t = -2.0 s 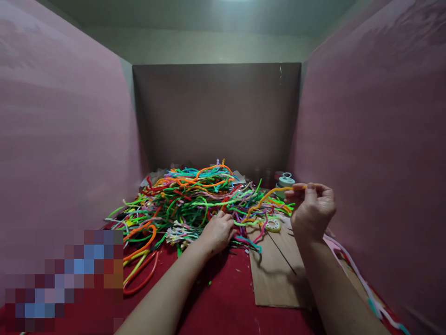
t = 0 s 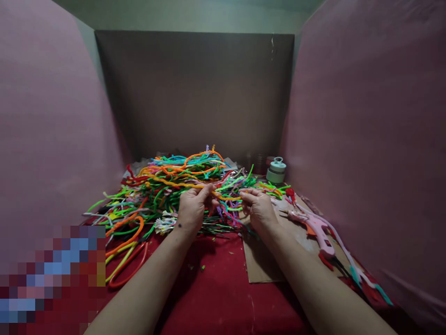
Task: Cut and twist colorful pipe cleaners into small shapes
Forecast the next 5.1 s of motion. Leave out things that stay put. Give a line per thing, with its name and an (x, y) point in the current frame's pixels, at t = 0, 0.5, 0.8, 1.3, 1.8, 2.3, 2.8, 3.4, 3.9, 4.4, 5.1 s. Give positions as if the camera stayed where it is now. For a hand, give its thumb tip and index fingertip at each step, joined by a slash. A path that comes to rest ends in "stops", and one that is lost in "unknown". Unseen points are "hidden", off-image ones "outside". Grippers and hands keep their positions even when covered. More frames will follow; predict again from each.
yellow-orange pipe cleaner: (202, 188) (204, 189) (211, 192) (218, 194) (220, 192) (213, 193) (224, 204) (223, 211) (242, 195) (238, 193) (236, 195)
scissors with red and yellow handles: (132, 254) (132, 254) (132, 254) (132, 254) (132, 254) (132, 254) (134, 252) (138, 248) (223, 215) (223, 211) (219, 212)
left hand: (214, 185)/(215, 190) (215, 185)/(215, 191) (223, 188)/(222, 199) (210, 183)/(211, 187) (199, 180)/(201, 185) (183, 186)/(183, 191) (126, 267)/(134, 262) (150, 265)/(151, 237) (217, 219)/(222, 201) (212, 224)/(215, 201) (208, 219)/(212, 201)
right hand: (240, 193)/(241, 192) (241, 191)/(232, 189) (229, 199)/(227, 199) (233, 199)/(232, 201) (236, 198)/(237, 199) (238, 198)/(238, 198) (237, 199)/(237, 200) (238, 198)/(238, 201) (241, 194)/(241, 196) stops

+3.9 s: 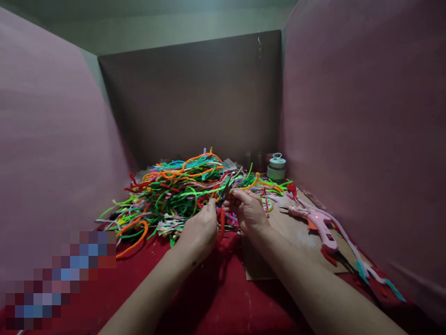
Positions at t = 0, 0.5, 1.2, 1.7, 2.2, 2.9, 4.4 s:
yellow-orange pipe cleaner: (233, 193) (231, 192) (229, 193) (228, 194) (226, 195) (224, 196) (212, 203)
scissors with red and yellow handles: (219, 214) (219, 210) (216, 212) (216, 213) (218, 215) (188, 203) (192, 207)
left hand: (214, 219)/(219, 201) (209, 224)/(211, 201) (204, 219)/(208, 201) (204, 221)/(208, 202) (207, 222)/(209, 204) (208, 203)/(200, 187) (211, 205)/(204, 191)
right hand: (233, 192)/(233, 194) (234, 191)/(233, 193) (236, 191)/(230, 194) (233, 191)/(226, 196) (231, 190)/(229, 198) (223, 197)/(218, 206) (217, 204)/(216, 201)

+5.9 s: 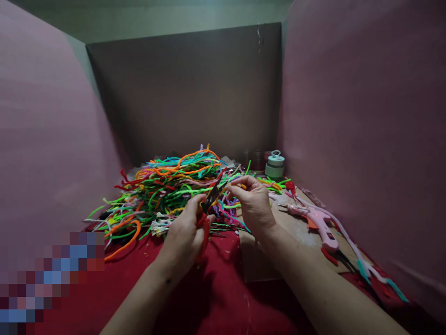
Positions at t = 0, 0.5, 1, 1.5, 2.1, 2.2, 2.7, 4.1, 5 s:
yellow-orange pipe cleaner: (229, 188) (229, 189) (231, 191) (214, 201) (214, 210) (215, 210) (209, 209) (214, 209) (218, 206)
scissors with red and yellow handles: (206, 208) (210, 212) (212, 214) (187, 206) (191, 207) (190, 207) (188, 206) (207, 207) (206, 215)
left hand: (209, 216)/(206, 196) (209, 222)/(210, 203) (211, 223)/(212, 205) (212, 206)/(201, 188) (213, 210)/(205, 194) (214, 211)/(205, 194) (211, 210)/(199, 191) (203, 217)/(204, 195) (206, 222)/(213, 199)
right hand: (229, 186)/(233, 185) (231, 188)/(234, 184) (229, 192)/(231, 187) (217, 200)/(223, 198) (217, 210)/(222, 203) (217, 210)/(221, 203) (210, 209)/(214, 205) (212, 212)/(216, 210) (222, 199)/(224, 196)

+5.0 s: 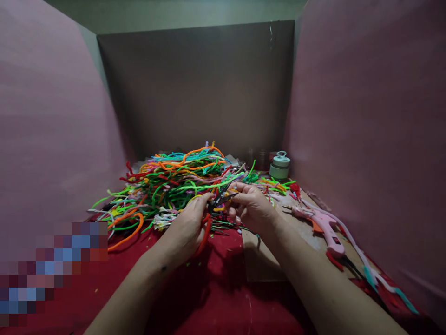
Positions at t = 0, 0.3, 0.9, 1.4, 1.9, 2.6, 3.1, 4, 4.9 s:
yellow-orange pipe cleaner: (223, 203) (223, 205) (225, 206) (220, 202) (214, 206) (214, 206) (215, 205) (227, 200) (219, 205)
scissors with red and yellow handles: (210, 211) (210, 211) (209, 212) (190, 204) (186, 202) (185, 205) (196, 202) (211, 211) (209, 211)
left hand: (209, 219)/(217, 196) (209, 219)/(216, 197) (210, 218)/(218, 198) (214, 206)/(208, 191) (213, 209)/(207, 190) (212, 210)/(207, 191) (204, 211)/(202, 192) (203, 221)/(205, 201) (197, 219)/(202, 201)
right hand: (227, 196)/(229, 193) (227, 198)/(230, 194) (227, 197)/(230, 194) (224, 195)/(225, 194) (215, 206)/(217, 208) (221, 195)/(218, 196) (224, 191)/(226, 193) (228, 191)/(233, 189) (228, 192)/(233, 190)

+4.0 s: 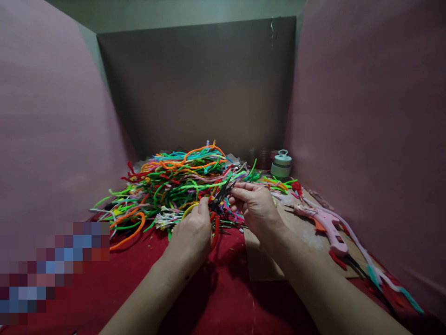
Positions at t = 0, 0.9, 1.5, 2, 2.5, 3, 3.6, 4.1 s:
yellow-orange pipe cleaner: (229, 199) (221, 204) (216, 207) (213, 201) (230, 203) (240, 206) (244, 205) (250, 203)
scissors with red and yellow handles: (213, 210) (211, 210) (150, 217) (118, 264) (120, 259) stops
left hand: (205, 220)/(207, 200) (198, 218)/(203, 200) (154, 225)/(151, 213) (124, 258)/(116, 272) (225, 210)/(228, 205) (223, 221)/(229, 219) (230, 221)/(225, 232) (230, 225)/(224, 237)
right hand: (230, 189)/(235, 188) (230, 190)/(235, 189) (241, 187)/(241, 186) (242, 183)/(243, 182) (241, 187)/(240, 176) (252, 182)/(259, 176) (266, 169)/(270, 164) (284, 162)/(292, 155)

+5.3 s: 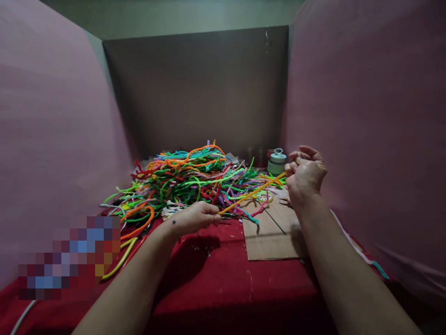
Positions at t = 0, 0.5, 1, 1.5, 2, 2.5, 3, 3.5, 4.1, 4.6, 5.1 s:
yellow-orange pipe cleaner: (254, 193) (249, 172) (234, 184) (230, 201) (204, 199) (198, 203) (194, 201) (194, 200) (200, 183) stops
left hand: (224, 220)/(216, 226) (213, 202)/(213, 212) (219, 206)/(216, 216) (201, 188)/(195, 193) (196, 182)/(198, 180) (192, 181)/(182, 178) (183, 177)/(175, 171) (183, 175)/(176, 168) (215, 193)/(217, 194) (211, 190)/(210, 195) (210, 190)/(209, 193)
right hand: (297, 153)/(304, 148) (288, 148)/(286, 153) (241, 173)/(243, 176) (229, 185)/(227, 188) (203, 213)/(207, 226) (200, 223)/(206, 231) (206, 217)/(209, 222) (204, 216)/(203, 226) (211, 201)/(210, 212) (206, 210)/(216, 220) (209, 208)/(214, 220)

